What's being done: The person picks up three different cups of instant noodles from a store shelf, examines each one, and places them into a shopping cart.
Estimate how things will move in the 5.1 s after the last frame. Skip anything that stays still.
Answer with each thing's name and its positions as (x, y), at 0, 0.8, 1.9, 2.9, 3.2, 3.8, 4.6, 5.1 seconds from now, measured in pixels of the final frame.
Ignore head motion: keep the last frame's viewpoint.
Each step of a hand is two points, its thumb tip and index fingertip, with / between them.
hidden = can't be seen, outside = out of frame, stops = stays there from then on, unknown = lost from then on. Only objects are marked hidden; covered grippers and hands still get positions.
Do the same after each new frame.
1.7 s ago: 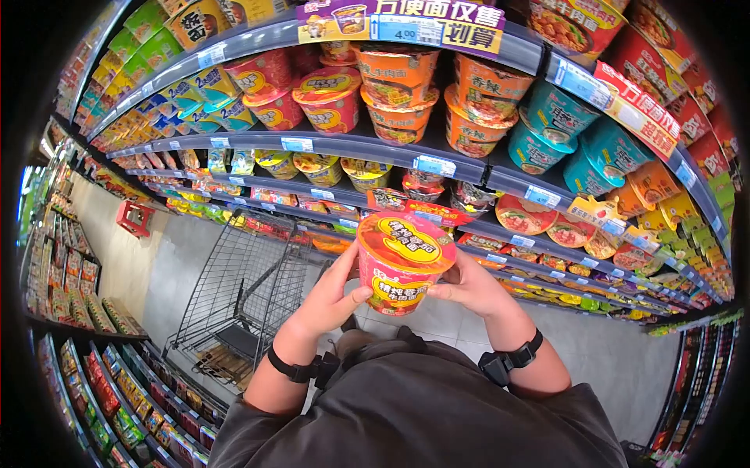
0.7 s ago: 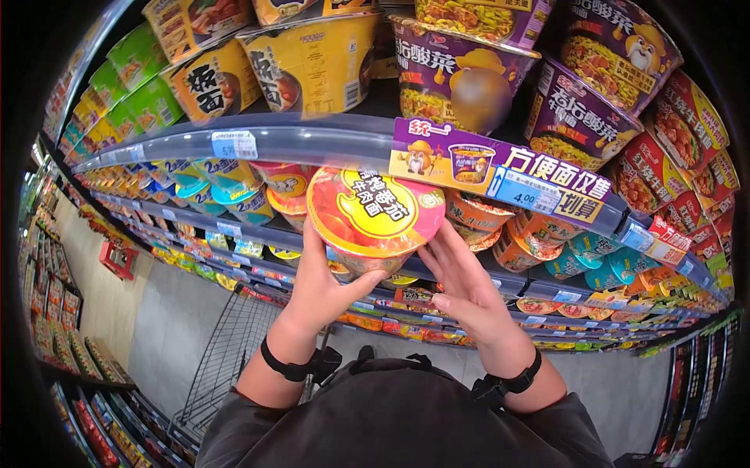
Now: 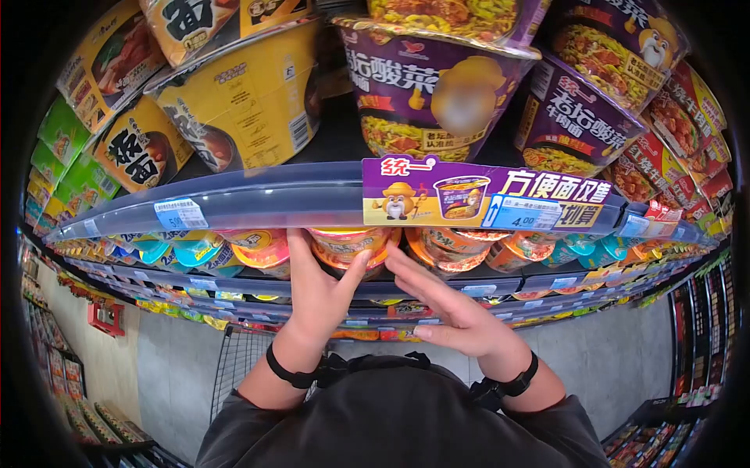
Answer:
black wire shopping cart: (244, 363) (244, 363) (294, 453) (339, 459) (357, 452) (382, 441) (387, 436) (384, 434)
left hand: (366, 255)/(313, 210) (313, 363)/(306, 349) (329, 464)/(317, 459) outside/(374, 462) (400, 464)/(389, 460) (435, 467)/(411, 467) (449, 457)/(444, 455) (456, 458)/(452, 455)
right hand: (417, 330)/(397, 260) (520, 373)/(496, 356) (547, 452)/(532, 447) outside (606, 460)/(600, 457) (645, 410)/(641, 406) (643, 398)/(640, 396) (644, 392)/(641, 389)

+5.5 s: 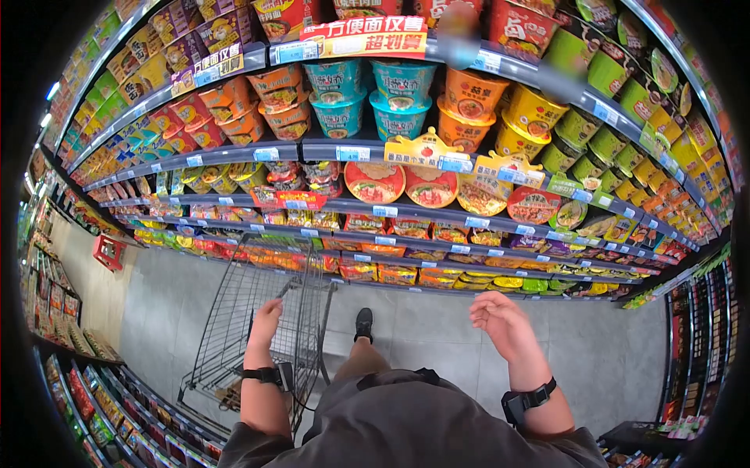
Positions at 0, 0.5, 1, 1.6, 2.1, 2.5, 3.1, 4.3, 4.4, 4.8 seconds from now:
teal instant noodle cup: (335, 80) (335, 80) (331, 93) (332, 92) (333, 97) (347, 178) (313, 250) (228, 377) (229, 371) (255, 355)
left hand: (280, 308)/(281, 303) (289, 165)/(291, 147) (310, 105)/(305, 80) (310, 100)/(301, 78) (315, 133)/(292, 115) (331, 223)/(304, 200) (303, 303)/(279, 267) (235, 410)/(223, 394) (235, 402)/(226, 388) (254, 373)/(255, 369)
right hand: (493, 307)/(481, 298) (408, 177)/(395, 160) (351, 116)/(344, 93) (350, 108)/(341, 88) (396, 134)/(375, 105) (424, 179)/(391, 158) (380, 242)/(344, 225) (240, 367)/(234, 355) (237, 360)/(235, 351) (255, 342)/(258, 343)

